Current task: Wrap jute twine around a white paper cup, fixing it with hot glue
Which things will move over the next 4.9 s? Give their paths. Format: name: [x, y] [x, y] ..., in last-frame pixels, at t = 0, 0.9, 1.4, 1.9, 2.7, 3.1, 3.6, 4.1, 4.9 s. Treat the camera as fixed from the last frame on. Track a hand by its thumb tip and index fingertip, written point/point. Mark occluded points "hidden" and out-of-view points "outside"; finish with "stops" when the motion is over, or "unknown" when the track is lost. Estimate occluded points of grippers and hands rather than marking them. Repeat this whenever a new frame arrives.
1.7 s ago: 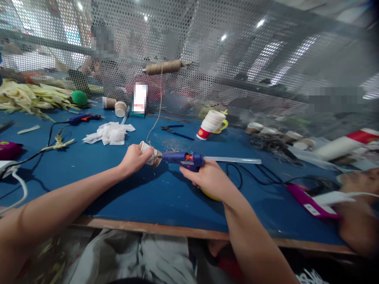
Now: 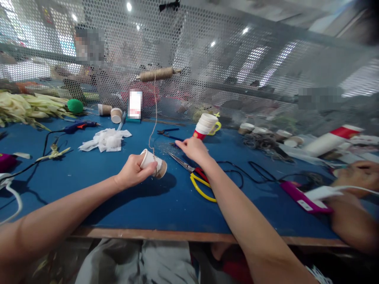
jute twine strand: [156, 124] [159, 132] [159, 133] [157, 132] [155, 129] [155, 129] [155, 129] [153, 123] [152, 124]
left hand: [155, 164]/[148, 172] [159, 157]/[155, 166] [160, 160]/[155, 169] [160, 162]/[155, 172] [159, 163]/[153, 176] [158, 163]/[152, 176] [157, 163]/[149, 176] [151, 148]/[149, 159] [152, 151]/[150, 161]
right hand: [174, 144]/[179, 150] [171, 143]/[171, 147] [169, 144]/[170, 148] [167, 146]/[168, 151] [164, 151]/[165, 155] [163, 153]/[164, 157] [162, 153]/[164, 157] [159, 158]/[162, 159] [158, 162]/[163, 160]

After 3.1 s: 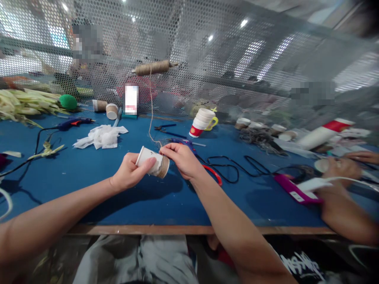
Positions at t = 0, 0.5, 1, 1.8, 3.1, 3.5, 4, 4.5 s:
white paper cup with twine-wrapped base: [153, 163] [153, 162] [146, 154] [147, 153] [152, 161] [150, 159] [149, 157] [145, 155]
jute twine strand: [151, 125] [151, 125] [148, 119] stops
left hand: [155, 159]/[149, 172] [154, 159]/[146, 173] [147, 144]/[145, 155] [148, 147]/[146, 158] [157, 153]/[154, 165] [155, 153]/[154, 162] [153, 154]/[150, 164] [149, 152]/[141, 164]
right hand: [159, 149]/[161, 153] [158, 150]/[161, 154] [156, 154]/[159, 155] [155, 158]/[160, 157] [159, 148]/[148, 151] [170, 140]/[163, 140] [186, 150]/[186, 148] [174, 154]/[174, 156]

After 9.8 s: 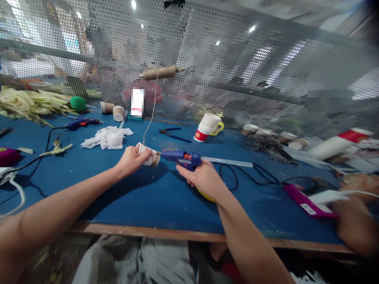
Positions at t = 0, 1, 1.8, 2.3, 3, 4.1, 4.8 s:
white paper cup with twine-wrapped base: [149, 155] [149, 155] [153, 158] [155, 161] [159, 167] stops
blue hot glue gun: [184, 158] [184, 157] [194, 140] [192, 141] [189, 145] stops
jute twine strand: [152, 118] [152, 118] [152, 118] [152, 118] [173, 122] [168, 125] [166, 124]
left hand: [152, 150]/[147, 161] [152, 152]/[147, 163] [156, 158]/[150, 165] [158, 163]/[152, 169] [164, 159]/[161, 170] [162, 164]/[158, 176] [161, 165]/[154, 179]
right hand: [177, 166]/[185, 175] [178, 165]/[184, 173] [188, 143]/[192, 148] [167, 141]/[168, 151] [174, 141]/[172, 143] [168, 146]/[168, 150] [166, 150]/[165, 153]

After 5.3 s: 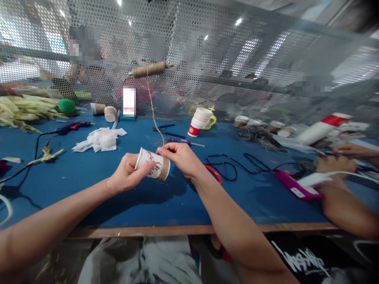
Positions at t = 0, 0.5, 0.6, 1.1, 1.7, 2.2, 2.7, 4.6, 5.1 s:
white paper cup with twine-wrapped base: [153, 164] [149, 158] [147, 157] [147, 153] [146, 155] [147, 154] [151, 160] [145, 155] [143, 153]
blue hot glue gun: [182, 142] [182, 142] [182, 142] [182, 142] [182, 142] [182, 142] [182, 142] [190, 133] [179, 149]
jute twine strand: [155, 121] [151, 121] [149, 121] [148, 118] [148, 119] [147, 120] [152, 122] [150, 118] [150, 118]
left hand: [154, 163]/[150, 176] [150, 151]/[152, 163] [149, 147]/[150, 159] [147, 142]/[151, 152] [150, 149]/[151, 154] [151, 158]/[154, 156] [156, 165]/[155, 166] [151, 158]/[148, 163] [148, 158]/[147, 162]
right hand: [156, 149]/[158, 155] [160, 142]/[160, 152] [163, 140]/[163, 151] [155, 155]/[161, 157] [156, 158]/[161, 160] [153, 157]/[162, 157] [160, 144]/[158, 150] [180, 143]/[182, 145] [171, 160]/[177, 166]

